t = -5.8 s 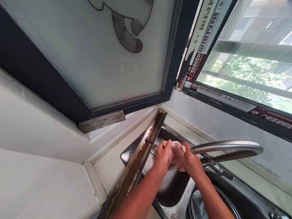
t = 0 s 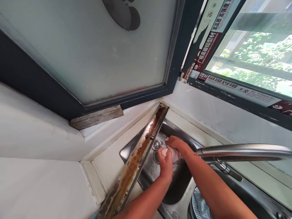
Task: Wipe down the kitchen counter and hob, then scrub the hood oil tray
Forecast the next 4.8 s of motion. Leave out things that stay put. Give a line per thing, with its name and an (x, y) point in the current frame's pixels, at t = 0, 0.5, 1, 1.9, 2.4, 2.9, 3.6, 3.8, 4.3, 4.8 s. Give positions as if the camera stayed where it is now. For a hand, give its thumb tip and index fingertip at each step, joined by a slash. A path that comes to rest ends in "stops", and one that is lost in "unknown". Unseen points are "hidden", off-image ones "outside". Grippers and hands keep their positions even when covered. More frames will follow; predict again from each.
pink cloth: (171, 154) (185, 149) (187, 148) (187, 157) (185, 163) (192, 150) (187, 151) (181, 158) (189, 180) (180, 178)
chrome faucet lever: (233, 175) (233, 175) (233, 175) (233, 175) (233, 175) (233, 175) (230, 167) (230, 171) stops
left hand: (171, 150)/(168, 148) (193, 154)/(188, 144) (192, 156)/(186, 138) (195, 164)/(191, 153) (195, 170)/(192, 168) (194, 151)/(195, 148) (189, 147)/(184, 142) (179, 146)/(172, 144) (195, 188)/(195, 181) (180, 173)/(178, 172)

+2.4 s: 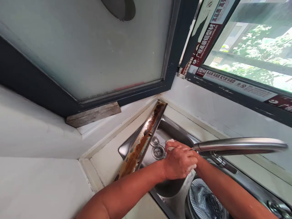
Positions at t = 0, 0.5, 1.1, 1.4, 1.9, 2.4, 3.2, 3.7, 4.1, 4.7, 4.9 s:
pink cloth: (182, 158) (189, 146) (184, 147) (179, 154) (186, 175) (177, 173) (197, 202) (181, 173) (176, 167) outside (197, 217)
chrome faucet lever: (228, 167) (228, 167) (225, 161) (227, 164) stops
left hand: (192, 165)/(189, 163) (191, 147)/(193, 144) (186, 143)/(181, 138) (177, 142)/(170, 140) (192, 182)/(192, 175) (178, 168)/(175, 167) (182, 201)/outside (195, 189)/(189, 181) (189, 174)/(185, 173) outside outside
right hand: (167, 144)/(167, 143) (185, 147)/(180, 150) (223, 163)/(230, 159) (203, 168)/(204, 161) unknown

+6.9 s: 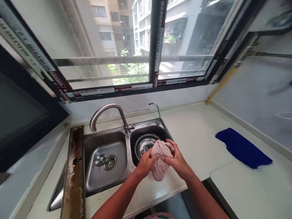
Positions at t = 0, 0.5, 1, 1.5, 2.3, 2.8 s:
pink cloth: (160, 159) (237, 199) hidden hidden hidden hidden
left hand: (159, 155)/(159, 148) (243, 194)/(223, 177) unknown
right hand: (163, 157)/(166, 141) (259, 202)/(250, 190) unknown

